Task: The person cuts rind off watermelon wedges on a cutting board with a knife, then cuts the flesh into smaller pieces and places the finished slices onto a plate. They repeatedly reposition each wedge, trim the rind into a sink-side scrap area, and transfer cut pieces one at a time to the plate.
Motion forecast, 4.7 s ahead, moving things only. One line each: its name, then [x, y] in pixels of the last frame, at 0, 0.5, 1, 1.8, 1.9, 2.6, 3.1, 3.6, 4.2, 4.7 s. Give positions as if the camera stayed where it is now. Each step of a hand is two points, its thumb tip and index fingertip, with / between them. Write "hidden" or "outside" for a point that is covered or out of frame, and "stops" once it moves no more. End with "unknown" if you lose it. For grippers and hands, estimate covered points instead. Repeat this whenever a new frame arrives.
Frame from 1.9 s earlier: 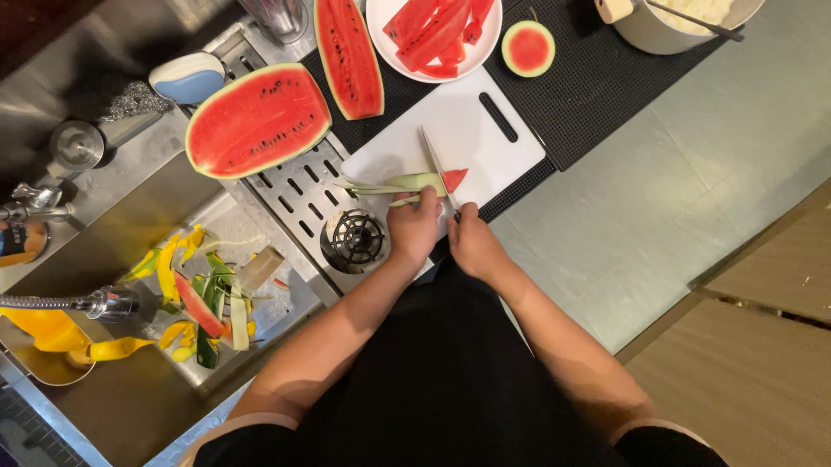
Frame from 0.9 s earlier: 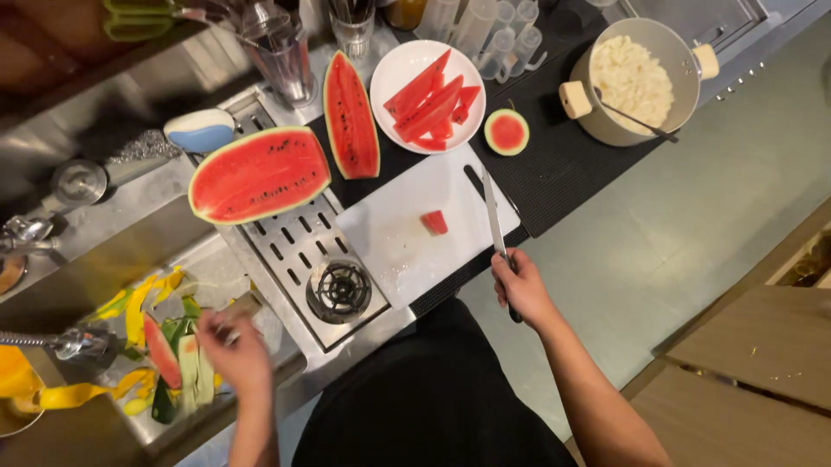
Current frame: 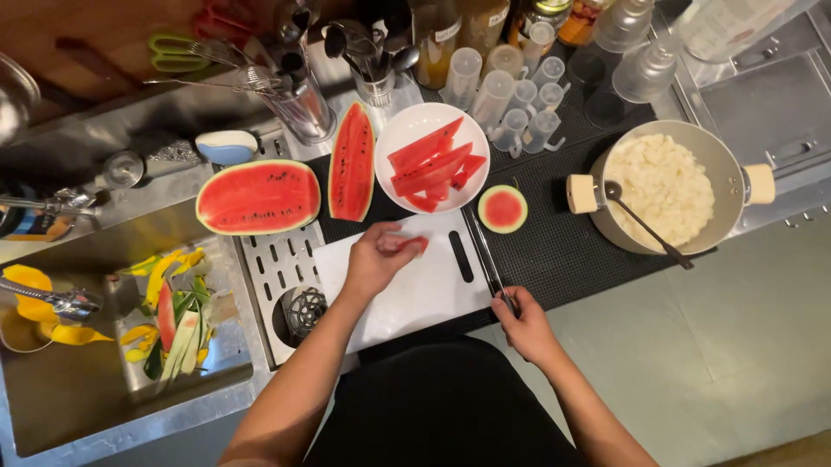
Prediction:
kitchen knife with black handle: [490, 266] [501, 272] [506, 271] [487, 275] [474, 275] [395, 288] [375, 302] [360, 306] [355, 291] [360, 282]
long seeded watermelon wedge with rind: [352, 163] [348, 180] [360, 182] [363, 235] [375, 250] [385, 263] [390, 261] [391, 257] [395, 253] [400, 251]
left hand: [416, 246]/[401, 228] [350, 158]/[309, 136] [361, 155]/[330, 148] [338, 236]/[294, 212] [359, 260]/[318, 235] [342, 289]/[328, 265] [333, 292]/[327, 285] [338, 291]/[330, 277] [343, 291]/[335, 277] [337, 288]/[332, 277]
right hand: [494, 302]/[497, 304] [498, 301]/[501, 300] [500, 295]/[504, 294] [485, 304]/[491, 302] [478, 310]/[482, 307] [398, 336]/[411, 321] [377, 344]/[392, 322] [368, 349]/[379, 327] [364, 332]/[377, 316] [370, 319]/[386, 317]

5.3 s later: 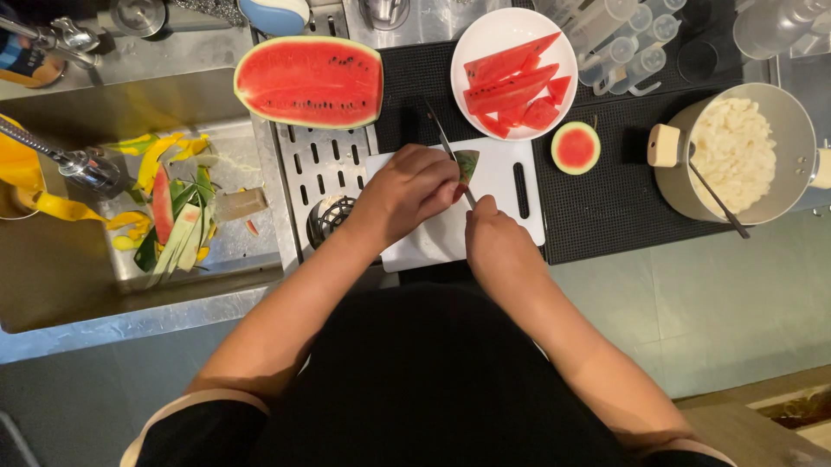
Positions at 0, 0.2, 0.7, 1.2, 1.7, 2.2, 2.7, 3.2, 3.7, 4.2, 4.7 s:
kitchen knife with black handle: [462, 184] [462, 199] [464, 204] [459, 211] [455, 211] [529, 255] [515, 216] stops
long seeded watermelon wedge with rind: [461, 169] [462, 173] [462, 176] [461, 178] [442, 177] [428, 155] [427, 180] [419, 195] [352, 212] [401, 199] [405, 188]
thin watermelon wedge with rind: hidden hidden hidden hidden hidden [454, 153] [449, 164] [449, 164] [449, 164] [449, 164] [427, 133]
left hand: [454, 188]/[452, 177] [455, 197]/[452, 182] [484, 179]/[487, 158] [483, 186]/[488, 158] [471, 147]/[477, 117] [447, 63]/[451, 74] [426, 125]/[398, 94] [392, 161]/[376, 140] [309, 188]/[301, 177] [391, 152]/[374, 136] [420, 203]/[372, 166]
right hand: [469, 217]/[486, 223] [463, 217]/[476, 220] [463, 233]/[483, 235] [453, 229]/[470, 230] [458, 233]/[469, 232] [536, 297]/[550, 293] [520, 257]/[536, 244] [484, 238]/[485, 230] [426, 240]/[423, 226] [487, 231]/[516, 214] [438, 197]/[448, 190]

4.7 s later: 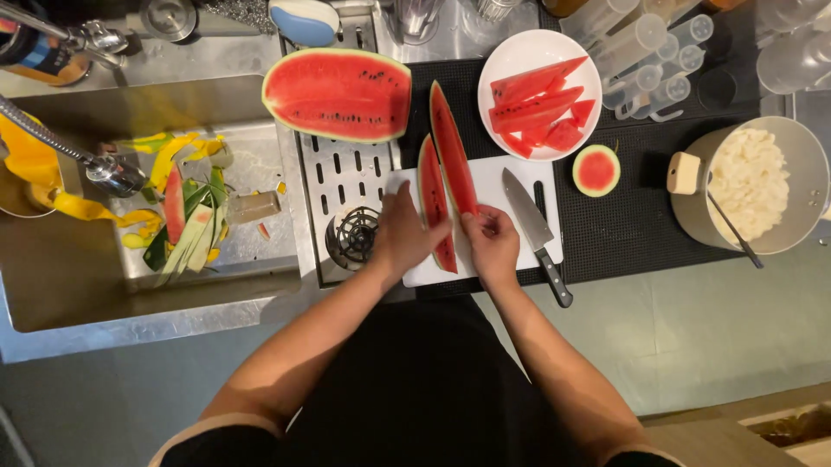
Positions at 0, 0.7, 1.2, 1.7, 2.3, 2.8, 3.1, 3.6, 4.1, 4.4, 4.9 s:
kitchen knife with black handle: [536, 236] [534, 235] [536, 267] [492, 311] [422, 265] [418, 261] [417, 258] [424, 261] [412, 250] [412, 245] [410, 241]
long seeded watermelon wedge with rind: [435, 205] [454, 226] [426, 229] [374, 261] [401, 251] [396, 244] [398, 244] [394, 246] [405, 241] [392, 238] [392, 238]
thin watermelon wedge with rind: [452, 149] [437, 95] stops
left hand: [449, 220]/[403, 181] [434, 278]/[409, 241] [405, 272]/[393, 236] [350, 269]/[355, 239] [394, 237]/[391, 218] [394, 238]/[390, 217] [394, 239]/[391, 218] [389, 239]/[389, 218] [399, 234]/[400, 222] stops
right hand: [467, 215]/[475, 208] [530, 256]/[541, 243] [535, 304]/[554, 291] [471, 344]/[492, 333] [411, 299]/[419, 303] [408, 297]/[416, 301] [407, 295]/[415, 299] [409, 295]/[417, 297] [401, 286]/[408, 285] [400, 279]/[407, 283] [402, 269]/[410, 280]

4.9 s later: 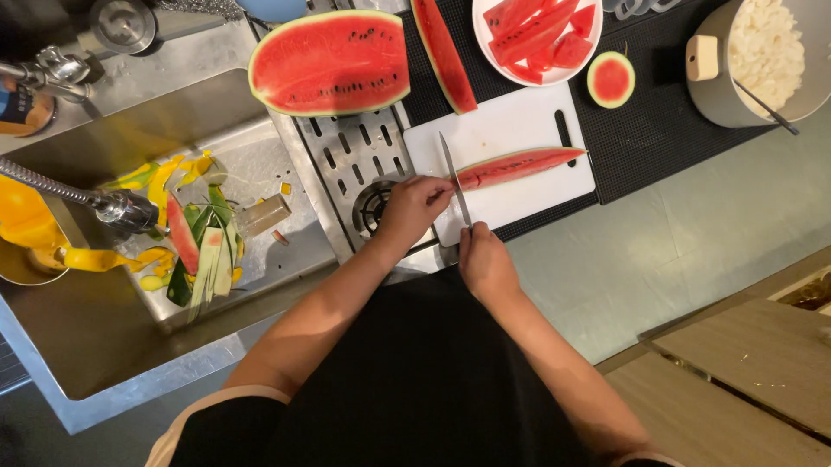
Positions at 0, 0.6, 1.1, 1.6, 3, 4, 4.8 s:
kitchen knife with black handle: [461, 201] [455, 202] [473, 199] [438, 233] [499, 254] [556, 269] [558, 254]
long seeded watermelon wedge with rind: [517, 166] [526, 181] [527, 206] [527, 206] [527, 206] [533, 197] [519, 191]
small watermelon tip piece: hidden hidden [443, 180] [441, 209] [422, 160] hidden hidden
left hand: [450, 194]/[450, 185] [453, 194]/[447, 190] [441, 175]/[430, 170] [424, 219]/[435, 209] [426, 165]/[418, 160] [451, 211]/[453, 177] [446, 195]/[444, 172]
right hand: [464, 229]/[473, 239] [461, 225]/[468, 234] [476, 233]/[489, 211] [456, 270]/[467, 205] [504, 268]/[502, 267] [549, 286]/[548, 277] [567, 269]/[555, 262]

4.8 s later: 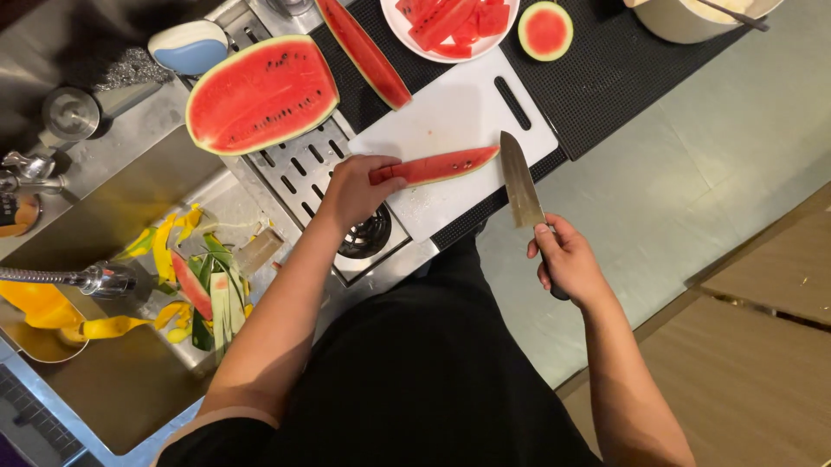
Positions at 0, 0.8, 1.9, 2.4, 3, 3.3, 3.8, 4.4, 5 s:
kitchen knife with black handle: [530, 214] [514, 196] [490, 205] [485, 192] [485, 197] [475, 189] [473, 193] [448, 189] [467, 201]
long seeded watermelon wedge with rind: [434, 167] [443, 163] [454, 160] [466, 157] [455, 159] [458, 156] [465, 156] [450, 163] [442, 169]
right hand: [540, 226]/[531, 222] [522, 207]/[510, 208] [504, 210]/[490, 216] [507, 207]/[497, 220] [505, 220]/[492, 230] [495, 215]/[481, 226] [493, 219]/[481, 226] [468, 219]/[457, 228] [487, 227]/[476, 233]

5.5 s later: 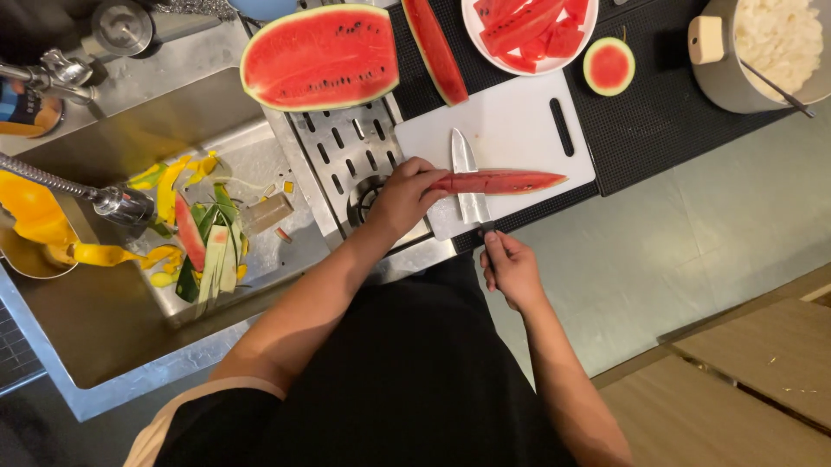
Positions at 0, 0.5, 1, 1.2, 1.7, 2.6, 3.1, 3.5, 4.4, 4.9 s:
kitchen knife with black handle: [474, 209] [468, 207] [561, 271] [572, 282] [567, 274] [555, 254] [551, 250] [547, 233] [530, 240] [517, 237]
long seeded watermelon wedge with rind: [495, 183] [511, 194] [511, 194] [511, 194] [511, 194] [500, 192] [496, 189] [497, 187] [504, 191] [504, 191]
long rindless watermelon slice: hidden [504, 164] [494, 143] [492, 152] outside hidden hidden hidden hidden hidden
left hand: [445, 195]/[447, 174] [470, 189]/[471, 163] [487, 181]/[476, 137] [476, 179]/[470, 144] [513, 66]/[514, 19] [493, 210]/[505, 184] stops
right hand: [489, 235]/[478, 245] [483, 232]/[478, 256] [578, 301]/[555, 302] [585, 310]/[563, 310] [572, 302]/[556, 304] [559, 282]/[549, 279] [556, 279]/[549, 275] [553, 263]/[541, 268] [537, 269]/[523, 267] [522, 266]/[507, 268]

